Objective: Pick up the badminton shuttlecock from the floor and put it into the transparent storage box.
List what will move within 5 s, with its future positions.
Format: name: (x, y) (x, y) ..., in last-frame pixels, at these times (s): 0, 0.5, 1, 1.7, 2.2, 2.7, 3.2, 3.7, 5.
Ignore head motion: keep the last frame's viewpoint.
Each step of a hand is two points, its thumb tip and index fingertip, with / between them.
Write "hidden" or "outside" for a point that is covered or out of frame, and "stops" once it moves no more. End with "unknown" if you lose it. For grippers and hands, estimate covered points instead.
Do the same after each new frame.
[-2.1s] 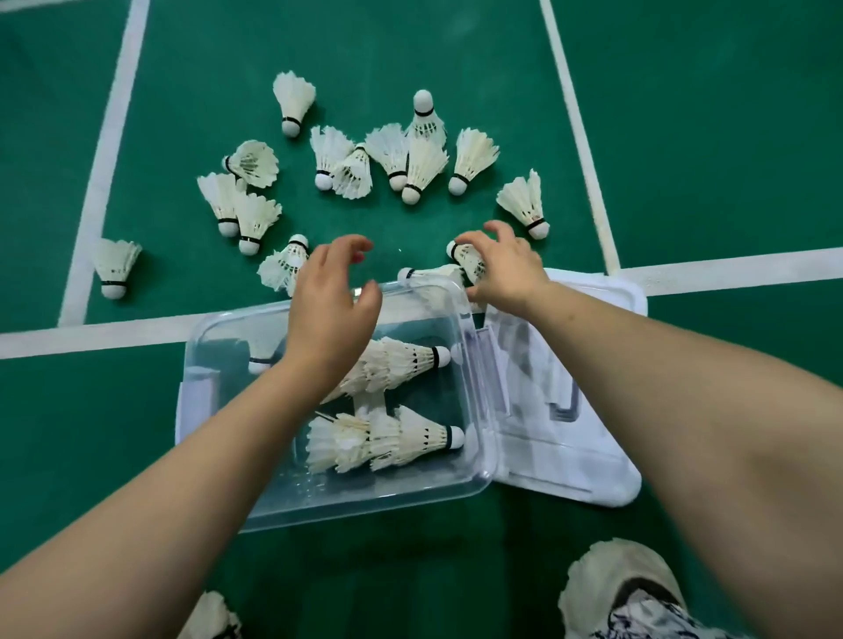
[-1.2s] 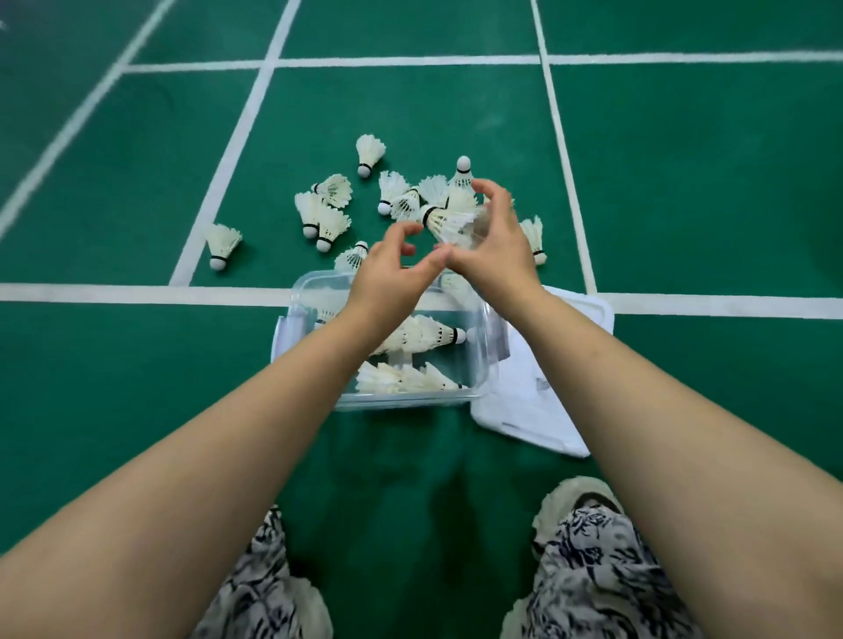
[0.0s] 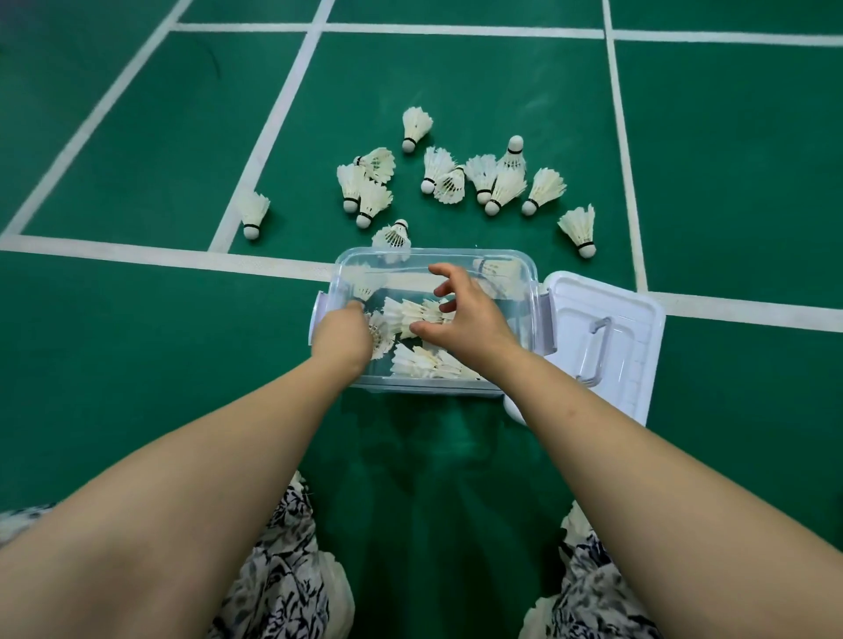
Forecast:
white feather shuttlecock: (378, 335) (389, 348) (398, 361) (407, 363) (400, 367) (392, 369) stops
right hand: (410, 321)/(427, 264) (429, 325)/(444, 274) (439, 328)/(448, 284) (440, 328)/(446, 293) (443, 330)/(449, 296) (442, 335)/(447, 302) (445, 332)/(446, 302) (451, 300)/(454, 255) (574, 238)/(597, 207)

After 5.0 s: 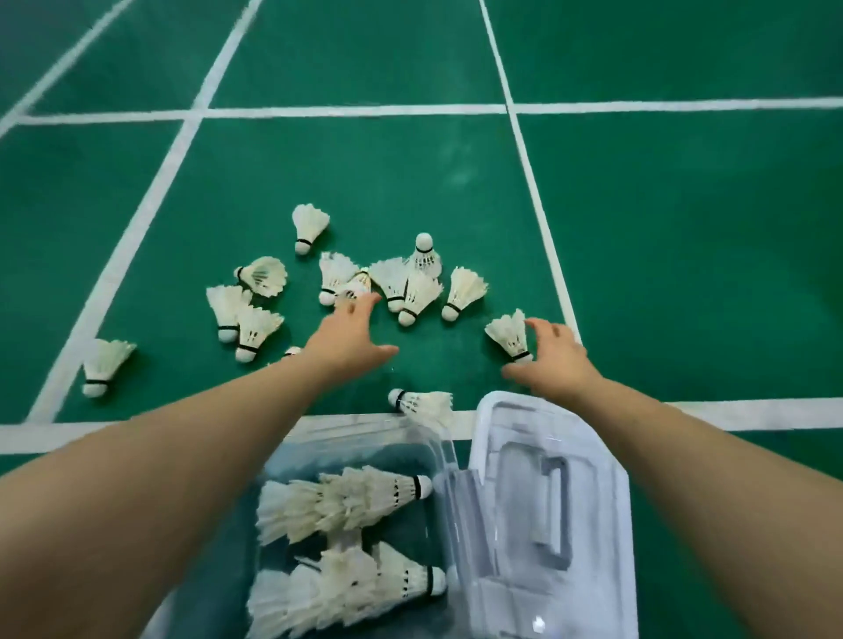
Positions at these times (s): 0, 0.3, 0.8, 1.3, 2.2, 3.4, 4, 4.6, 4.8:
white feather shuttlecock: (510, 336) (510, 336) (497, 323) (511, 320) (271, 567) (252, 560) stops
white feather shuttlecock: (464, 291) (464, 291) (478, 302) (486, 294) (226, 451) (273, 474) (293, 549) stops
white feather shuttlecock: (418, 296) (418, 296) (461, 323) (417, 345) (212, 447) (254, 486) (254, 501) (296, 528) (310, 537)
left hand: (397, 348)/(374, 293) (438, 321)/(422, 263) (479, 324)/(478, 280) (482, 310)/(479, 270) (180, 522)/(194, 396) (240, 514)/(250, 434) (250, 539)/(265, 445) (274, 573)/(320, 493) (280, 572)/(316, 507)
right hand: (504, 368)/(525, 320) (502, 355)/(532, 311) (496, 336)/(513, 295) (499, 324)/(519, 301) (239, 559)/(299, 561) (273, 503)/(310, 466) (301, 572)/(310, 566) (263, 576)/(270, 534) (283, 565)/(274, 561)

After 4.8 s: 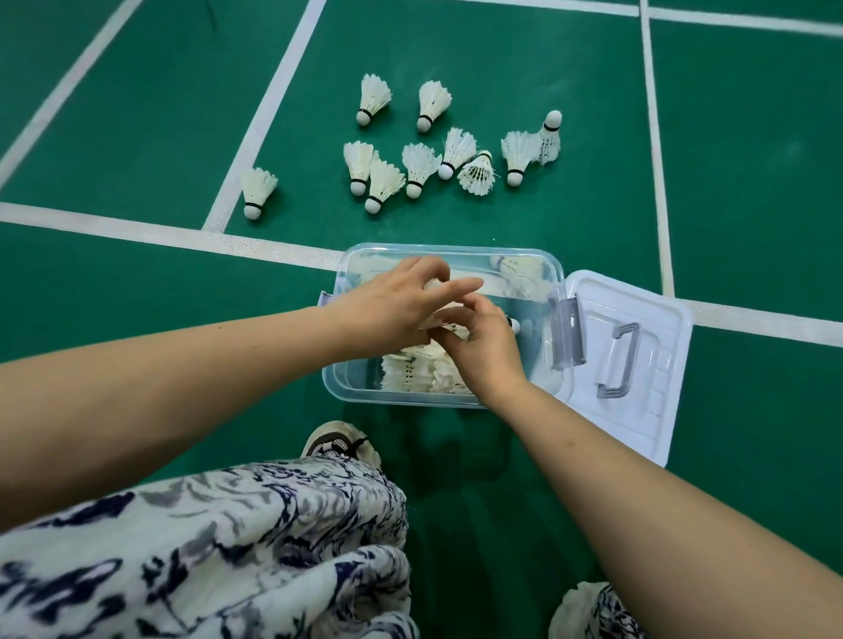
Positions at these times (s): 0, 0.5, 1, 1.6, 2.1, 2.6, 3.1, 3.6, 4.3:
white feather shuttlecock: (448, 314) (475, 307) (447, 327) (448, 337) stops
white feather shuttlecock: (419, 167) (419, 167) (419, 167) (419, 167) (419, 167) (419, 167) (422, 168) (438, 152) (486, 192)
white feather shuttlecock: (383, 184) (383, 184) (383, 184) (383, 184) (383, 184) hidden hidden hidden (464, 207)
left hand: (426, 329)/(471, 276) (401, 326)/(436, 265) (400, 326)/(426, 267) (359, 235)/(370, 199) (369, 145)/(364, 104) (444, 189)/(424, 123) (424, 181)/(403, 159) (440, 161)/(417, 144) (471, 221)/(455, 170)
right hand: (428, 326)/(422, 321) (487, 315)/(487, 326) (460, 330)/(463, 343) (469, 289)/(468, 295) (464, 164)/(461, 167) (465, 181)/(467, 182) (464, 177)/(466, 179) (472, 181)/(475, 181) (493, 202)/(499, 184)

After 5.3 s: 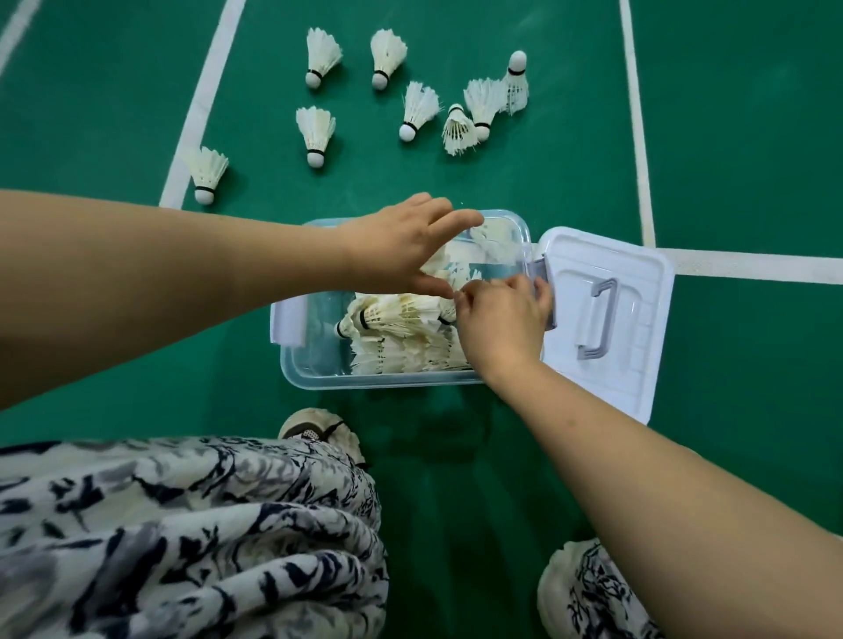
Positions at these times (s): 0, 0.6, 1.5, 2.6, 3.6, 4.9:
white feather shuttlecock: (456, 303) (441, 310) (439, 307) (439, 307) (439, 307) hidden
white feather shuttlecock: (436, 261) (431, 256) (468, 245) (477, 278) (465, 314) (455, 328)
left hand: (456, 290)/(477, 211) (444, 291)/(467, 216) (478, 274)/(501, 194) (441, 295)/(470, 188) (427, 291)/(463, 203) (410, 331)/(442, 308)
right hand: (464, 284)/(463, 295) (462, 308)/(457, 311) (464, 265)/(457, 251) (502, 313)/(502, 307) (491, 291)/(483, 265) (485, 328)/(479, 330)

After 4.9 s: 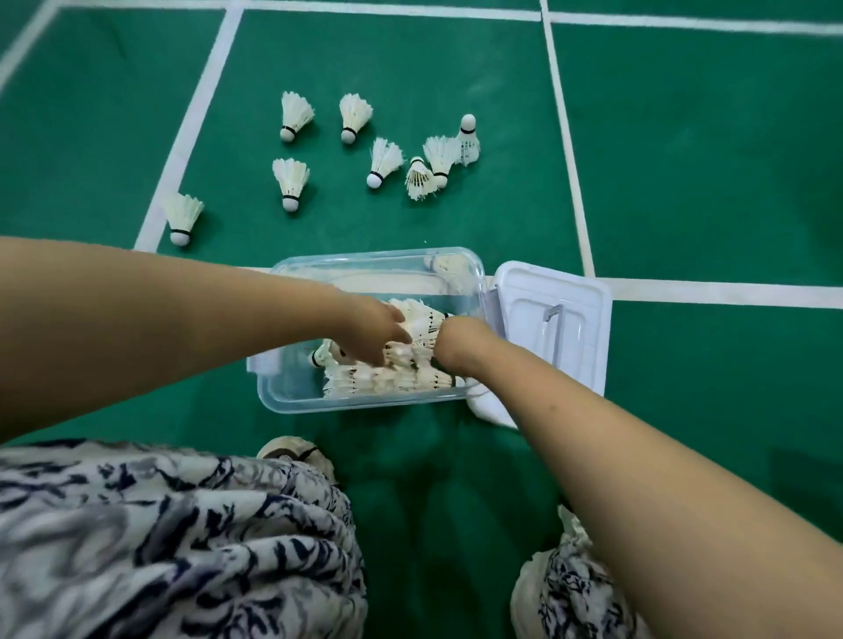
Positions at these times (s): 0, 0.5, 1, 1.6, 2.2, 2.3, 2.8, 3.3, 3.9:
white feather shuttlecock: (424, 353) (446, 344) stops
white feather shuttlecock: (383, 161) (383, 161) (383, 161) (383, 161) (383, 161) (383, 161) (399, 173) (394, 144) (439, 197)
white feather shuttlecock: (420, 179) (420, 179) (420, 179) (420, 179) (420, 179) (420, 179) (419, 184) (427, 143) (491, 197)
white feather shuttlecock: (441, 158) (441, 158) (441, 158) (441, 158) (432, 155) (431, 155) (423, 152) (453, 164) (541, 200)
left hand: (382, 355)/(411, 334) (322, 295)/(349, 248) (226, 330)/(262, 246) (271, 183)/(270, 91) (394, 191)/(384, 126) (402, 186)/(391, 123) (400, 186)/(403, 149) (399, 163)/(405, 108) (446, 222)/(441, 143)
right hand: (450, 350)/(445, 352) (427, 299)/(415, 297) (385, 251)/(365, 250) (411, 194)/(428, 161) (413, 181)/(419, 124) (417, 178)/(423, 131) (412, 157)/(400, 157) (424, 122)/(402, 121) (488, 178)/(449, 181)

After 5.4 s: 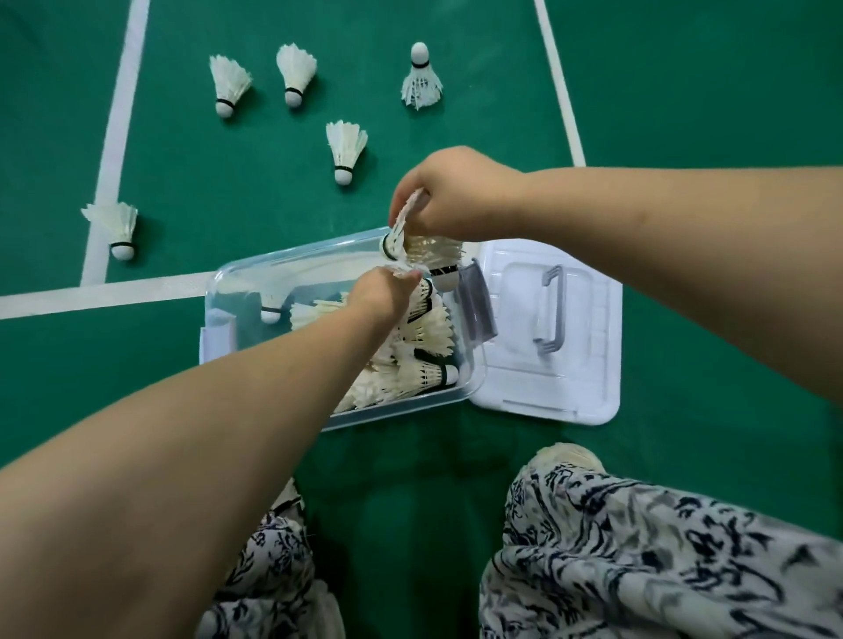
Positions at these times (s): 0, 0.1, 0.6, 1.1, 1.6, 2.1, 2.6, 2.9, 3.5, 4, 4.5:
white feather shuttlecock: (412, 292) (413, 293) (410, 310) (410, 310) hidden hidden hidden hidden hidden hidden hidden
white feather shuttlecock: (406, 235) (406, 233) (412, 253) (344, 245) (375, 281) (393, 295) stops
white feather shuttlecock: (439, 254) (440, 256) (454, 270) (426, 274) (426, 270) (423, 274) (367, 272) (333, 273) (370, 295) (366, 300) (350, 314)
left hand: (418, 267)/(407, 292) (407, 260)/(396, 288) (377, 261)/(398, 198) (342, 254)/(328, 259) (352, 290)/(360, 302) (371, 274)/(344, 264) (369, 251)/(357, 253) (326, 274)/(327, 293) (358, 322)/(361, 307) (354, 318)/(340, 305) (262, 261)/(265, 256)
right hand: (410, 215)/(393, 224) (411, 215)/(395, 220) (402, 224)/(433, 222) (340, 210)/(410, 221) (356, 178)/(419, 220) (376, 163)/(406, 199) (319, 208)/(354, 222) (318, 213)/(339, 213) (352, 225)/(374, 237) (373, 230)/(396, 246) (375, 200)/(382, 179)

